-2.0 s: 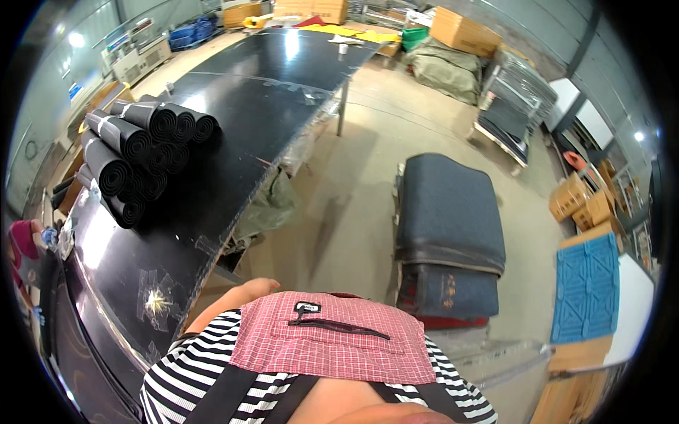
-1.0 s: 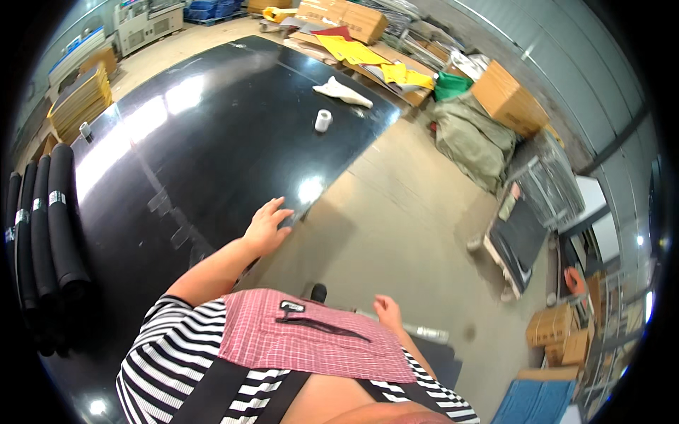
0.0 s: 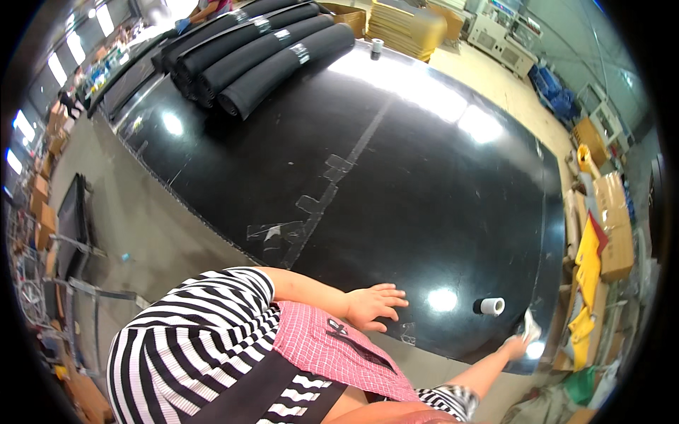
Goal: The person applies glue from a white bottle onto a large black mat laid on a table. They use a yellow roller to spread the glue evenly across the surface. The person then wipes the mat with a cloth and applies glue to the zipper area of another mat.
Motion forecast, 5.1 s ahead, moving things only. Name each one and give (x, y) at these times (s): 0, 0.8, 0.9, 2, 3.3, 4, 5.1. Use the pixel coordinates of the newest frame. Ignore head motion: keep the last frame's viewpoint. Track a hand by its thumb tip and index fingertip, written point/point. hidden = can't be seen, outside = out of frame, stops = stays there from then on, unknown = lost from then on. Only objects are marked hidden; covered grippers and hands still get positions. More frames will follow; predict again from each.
off-white cloth rag: (529, 329) (240, 113) (224, 109) (97, 139) (90, 110) (104, 75) (120, 69)
left hand: (382, 330)/(399, 319) (153, 234)/(162, 225) (150, 235)/(157, 226) (89, 237)/(89, 240) (72, 169)/(72, 170) (81, 159)/(82, 160) (96, 98)/(98, 95)
right hand: (522, 344)/(526, 342) (254, 100)/(261, 97) (235, 95)/(242, 92) (100, 128)/(101, 131) (93, 107)/(95, 104) (105, 80)/(105, 77) (121, 72)/(124, 69)

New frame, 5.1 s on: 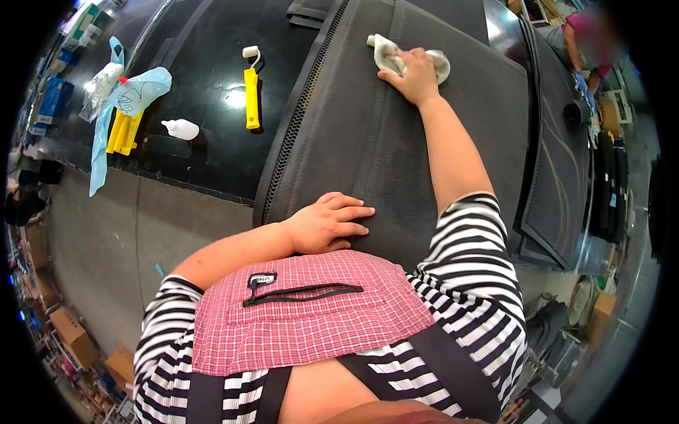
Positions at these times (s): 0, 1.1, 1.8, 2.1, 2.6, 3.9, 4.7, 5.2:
off-white cloth rag: (401, 60) (384, 193) (414, 81) (377, 262) (319, 134) (351, 38) (348, 68) (152, 154)
left hand: (346, 246)/(365, 232) (301, 212)/(309, 202) (297, 212)/(305, 202) (301, 212)/(309, 202) (287, 219)/(295, 212) (287, 220)/(288, 212) (270, 228)/(271, 224) (181, 223)/(180, 218)
right hand: (384, 68)/(396, 55) (399, 204)/(385, 196) (415, 91)/(416, 79) (376, 278)/(369, 269) (323, 126)/(319, 123) (357, 43)/(363, 36) (361, 70)/(368, 65) (159, 141)/(161, 136)

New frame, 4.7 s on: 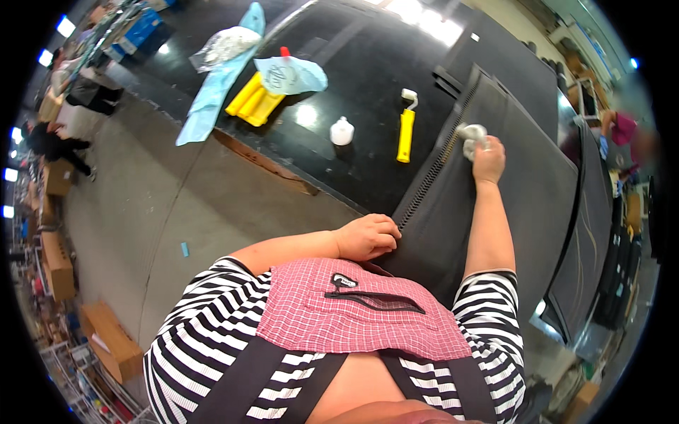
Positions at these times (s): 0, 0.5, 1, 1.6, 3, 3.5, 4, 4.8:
off-white cloth rag: (473, 140) (288, 142) (278, 134) stops
small white glue bottle: (342, 131) (342, 131) (342, 131) (421, 213) (489, 175) (501, 177) (494, 173) (481, 170)
left hand: (387, 250)/(392, 246) (283, 220)/(284, 215) (313, 187)/(309, 170) (420, 219)/(425, 201) unknown
right hand: (478, 143)/(482, 140) (306, 133)/(301, 130) (371, 222)/(368, 214) (427, 236)/(420, 217) (475, 168)/(486, 173) (485, 165)/(494, 166) (484, 163)/(482, 166) (470, 163)/(471, 166)

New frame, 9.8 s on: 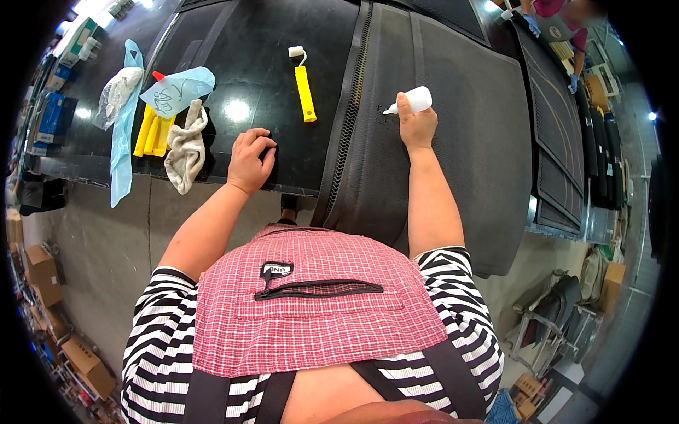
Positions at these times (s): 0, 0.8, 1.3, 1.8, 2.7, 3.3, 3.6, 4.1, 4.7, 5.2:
small white glue bottle: (413, 101) (464, 109) (460, 117) (457, 119) (467, 120) (465, 131) (482, 142) (484, 145) (491, 151) (494, 157)
left hand: (271, 150)/(272, 145) (271, 149)/(271, 144) (270, 150)/(270, 144) (270, 150)/(270, 144) (270, 150)/(270, 144) (272, 150)/(271, 146) (273, 151)/(273, 146) (275, 152)/(273, 148) (278, 157)/(276, 151) (283, 171)/(282, 161)
right hand: (400, 95)/(403, 99) (454, 101)/(453, 105) (451, 108)/(449, 111) (446, 113)/(446, 117) (458, 113)/(456, 116) (456, 124)/(455, 129) (480, 131)/(476, 132) (487, 136)/(477, 140) (497, 144)/(482, 145) (505, 152)/(487, 158)

